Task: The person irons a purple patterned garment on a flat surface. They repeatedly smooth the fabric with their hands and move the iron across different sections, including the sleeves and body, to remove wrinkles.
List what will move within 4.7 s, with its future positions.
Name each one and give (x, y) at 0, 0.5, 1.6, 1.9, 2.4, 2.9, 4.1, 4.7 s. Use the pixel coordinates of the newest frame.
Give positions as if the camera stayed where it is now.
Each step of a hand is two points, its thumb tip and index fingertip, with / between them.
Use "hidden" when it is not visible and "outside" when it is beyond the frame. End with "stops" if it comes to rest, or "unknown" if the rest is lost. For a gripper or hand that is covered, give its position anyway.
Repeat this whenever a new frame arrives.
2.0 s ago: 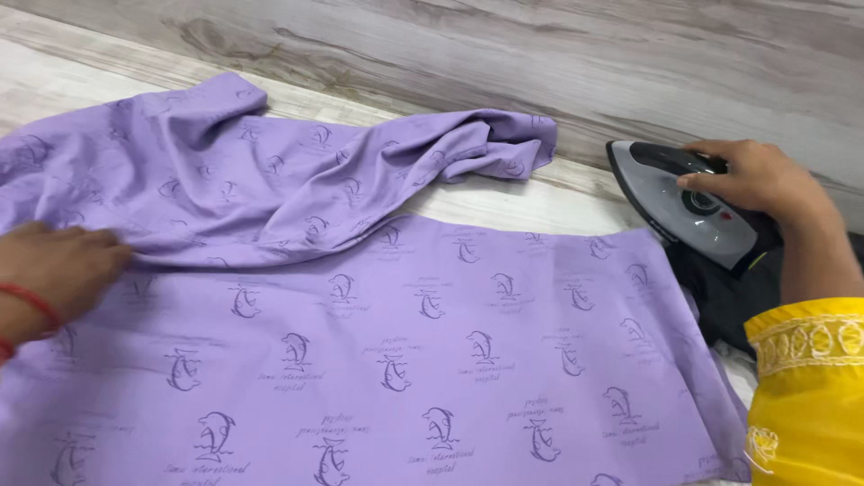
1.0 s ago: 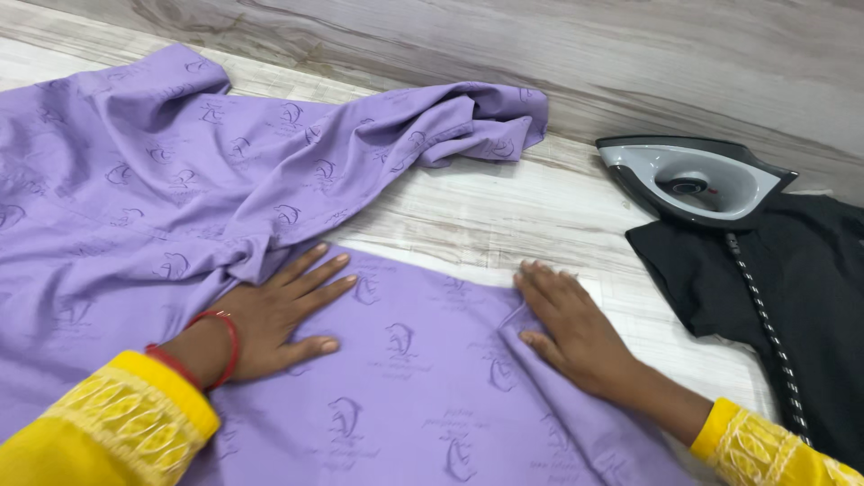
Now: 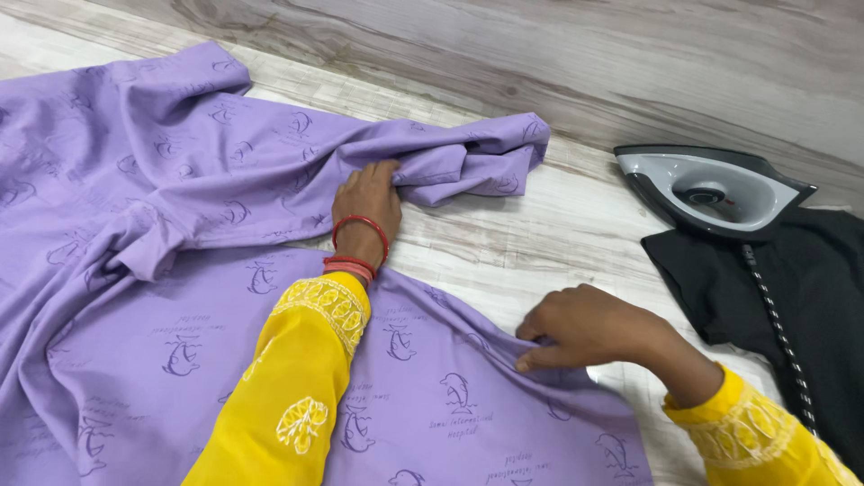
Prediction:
purple patterned garment: (257, 257) (253, 251) (337, 258) (311, 252) (288, 256) stops
black and grey iron: (710, 192) (710, 192) (710, 192) (710, 192) (707, 190) (597, 199) (608, 186) (544, 237)
left hand: (397, 188)/(400, 163) (440, 198)/(427, 195) (348, 161)/(323, 128) (319, 162)/(299, 134) (491, 251)/(487, 210) (442, 182)/(443, 158) (474, 231)/(462, 194) (469, 219)/(457, 171)
right hand: (520, 350)/(527, 327) (519, 147)/(506, 136) (547, 207)/(556, 172) (565, 198)/(578, 174) (660, 222)/(674, 194) (606, 187)/(597, 135) (614, 154)/(611, 130) (552, 204)/(532, 174)

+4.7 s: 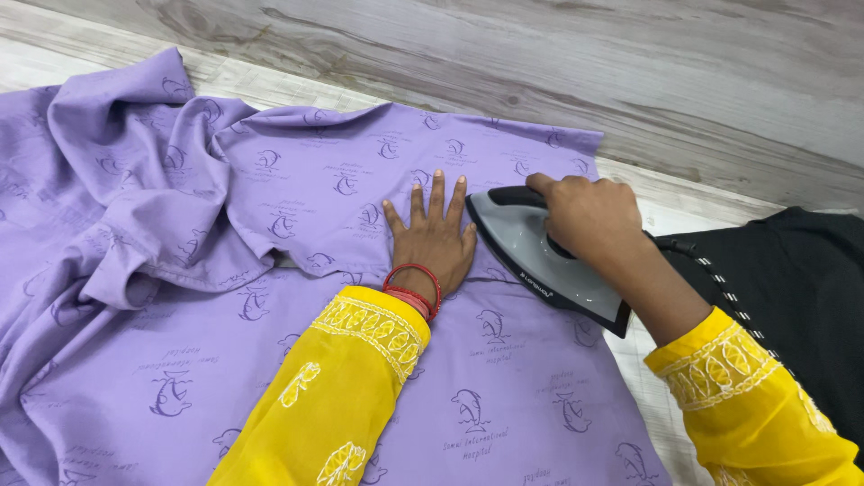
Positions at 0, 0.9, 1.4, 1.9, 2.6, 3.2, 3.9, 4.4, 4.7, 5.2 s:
purple patterned garment: (283, 270) (308, 292) (303, 299) (303, 299) (303, 299) (299, 250) (300, 304) (292, 313) (300, 302) (295, 294)
black and grey iron: (553, 254) (661, 222) (563, 258) (543, 290) (489, 242) (449, 234) (391, 252) (339, 243) (465, 242) (551, 202)
left hand: (472, 232)/(459, 183) (648, 350)/(643, 299) (506, 376)/(512, 356) (421, 358)/(412, 351) (421, 350)/(410, 347) (346, 286)/(334, 286) (260, 250)/(256, 255) (237, 231)/(235, 242) (257, 246)/(250, 254) (421, 360)/(429, 282)
right hand: (558, 216)/(537, 185) (639, 209)/(641, 148) (538, 229)/(536, 189) (521, 270)/(509, 237) (487, 230)/(462, 192) (456, 232)/(418, 203) (416, 253)/(368, 234) (350, 256)/(313, 226) (467, 249)/(437, 214) (535, 186)/(545, 147)

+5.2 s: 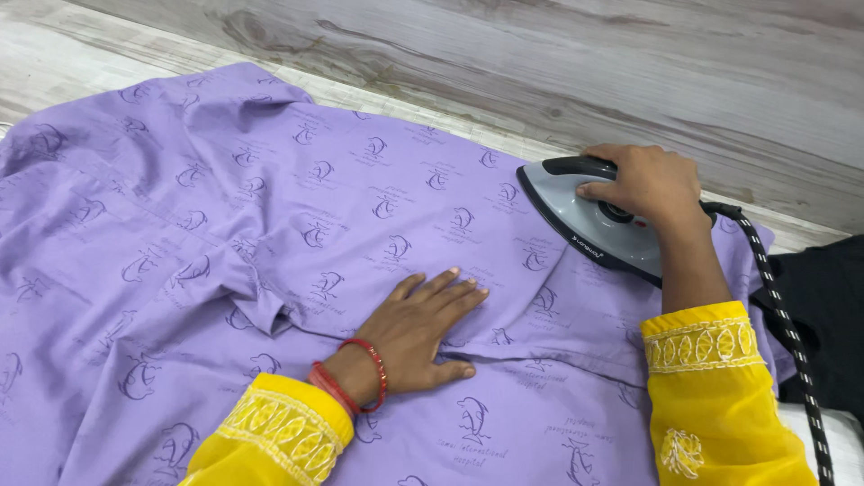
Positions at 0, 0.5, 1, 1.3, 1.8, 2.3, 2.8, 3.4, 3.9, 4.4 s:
purple patterned garment: (344, 290) (381, 290) (426, 271) (426, 271) (416, 313) (421, 294) (400, 300) (399, 301) (413, 305) (407, 289)
black and grey iron: (601, 213) (689, 218) (584, 261) (513, 306) (565, 277) (566, 226) (558, 210) (548, 205) stops
left hand: (465, 363)/(475, 287) (623, 350)/(628, 295) (471, 393)/(496, 327) (400, 464)/(441, 401) (414, 155)/(410, 128) (358, 132)/(342, 107) (398, 252)/(394, 210) (333, 139)/(312, 128) (397, 181)/(396, 159) (340, 92)/(325, 77)
right hand: (582, 197)/(594, 158) (670, 204)/(691, 153) (561, 265)/(546, 214) (505, 297)/(483, 246) (543, 268)/(529, 227) (542, 205)/(552, 170) (537, 206)/(534, 164) (521, 193)/(534, 161) (516, 191)/(525, 164) (512, 176)/(529, 154)

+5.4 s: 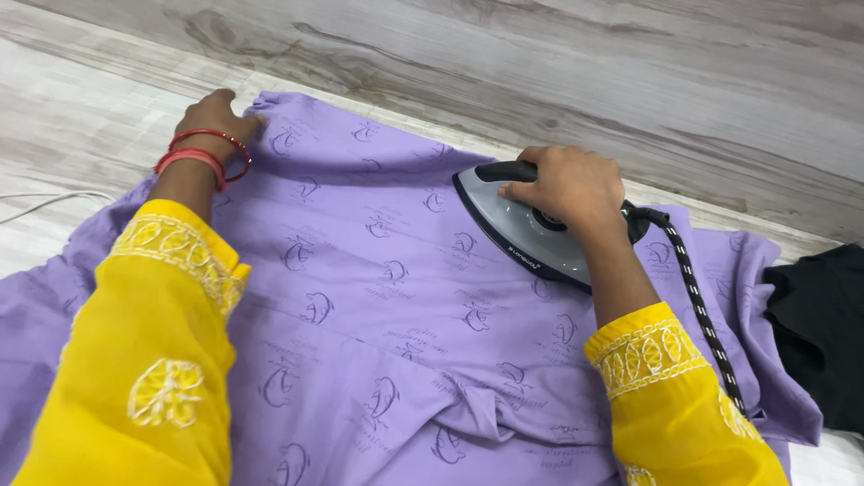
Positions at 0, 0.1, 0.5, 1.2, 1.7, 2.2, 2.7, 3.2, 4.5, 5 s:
purple patterned garment: (378, 317) (385, 308) (400, 290) (346, 320) (346, 320) (346, 320) (346, 320) (346, 320) (408, 325) (412, 374)
black and grey iron: (533, 220) (535, 212) (549, 189) (455, 293) (286, 177) (258, 194) (373, 147) (580, 233) outside outside
left hand: (264, 121)/(228, 93) (296, 121)/(258, 79) (265, 72)/(261, 65) (284, 217)/(266, 176) (200, 155)/(201, 137) (204, 152)/(171, 123) (292, 224)/(274, 179) (292, 222)/(270, 177) (329, 252)/(308, 211) (198, 222)/(197, 210)
right hand: (499, 201)/(520, 167) (501, 208)/(514, 173) (501, 199)/(511, 170) (501, 299)/(458, 256) (299, 152)/(303, 127) (246, 185)/(226, 144) (388, 118)/(392, 89) (543, 183)/(550, 153) (673, 327)/(672, 284) (714, 327)/(688, 288)

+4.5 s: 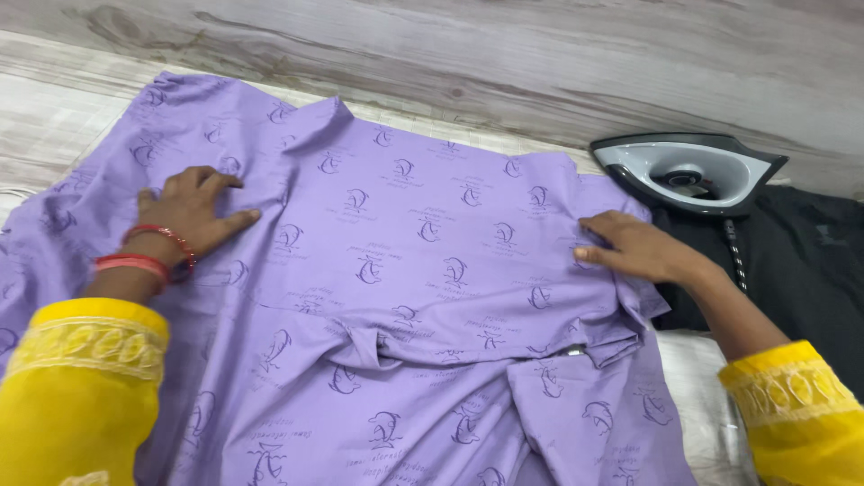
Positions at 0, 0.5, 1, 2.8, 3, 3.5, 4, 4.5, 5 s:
purple patterned garment: (351, 290) (349, 331) (452, 26) (301, 297) (320, 292) (258, 238) (249, 276) (242, 275) (242, 275)
black and grey iron: (686, 173) (686, 173) (686, 173) (686, 173) (686, 173) (686, 173) (674, 172) (614, 179) (423, 276)
left hand: (255, 223)/(234, 187) (108, 200)/(108, 189) unknown
right hand: (577, 261)/(581, 224) (604, 254)/(584, 223) (597, 153)/(624, 75) (628, 205)/(641, 169) (536, 252)/(538, 225) (530, 239)/(538, 185) (638, 207)/(652, 175) (630, 181)/(645, 141) (460, 247)/(441, 197)

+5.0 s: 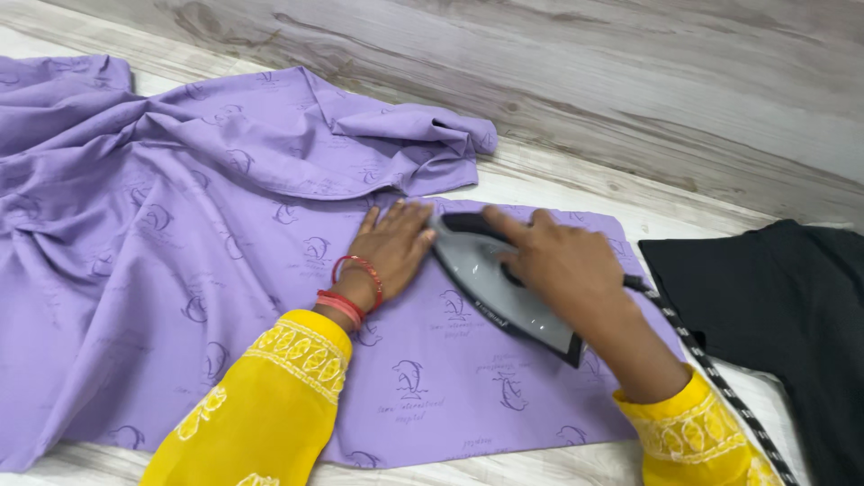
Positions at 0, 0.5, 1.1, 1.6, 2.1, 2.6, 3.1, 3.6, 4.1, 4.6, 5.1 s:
purple patterned garment: (283, 263) (283, 263) (283, 263) (283, 263) (318, 285) (334, 304) (334, 304) (334, 304) (295, 305) (322, 315) (342, 318)
black and grey iron: (506, 281) (642, 268) (573, 416) (644, 251) (645, 257) (558, 278) (484, 249) (507, 388) (645, 267) (559, 325) (491, 340)
left hand: (427, 236)/(426, 205) (436, 249)/(436, 215) (429, 240)/(432, 222) (471, 295)/(473, 243) (642, 388)/(633, 325) (518, 374)/(526, 348) (373, 230)/(381, 207) (356, 220)/(375, 216) (504, 411)/(519, 334) (628, 471)/(636, 428) (384, 250)/(387, 216)
right hand: (505, 262)/(491, 210) (631, 251)/(631, 200) (632, 452)/(561, 405) (641, 221)/(661, 186) (639, 246)/(650, 181) (554, 257)/(547, 208) (483, 237)/(477, 188) (559, 402)/(498, 369) (651, 254)/(656, 208) (567, 311)/(556, 242) (508, 332)/(487, 268)

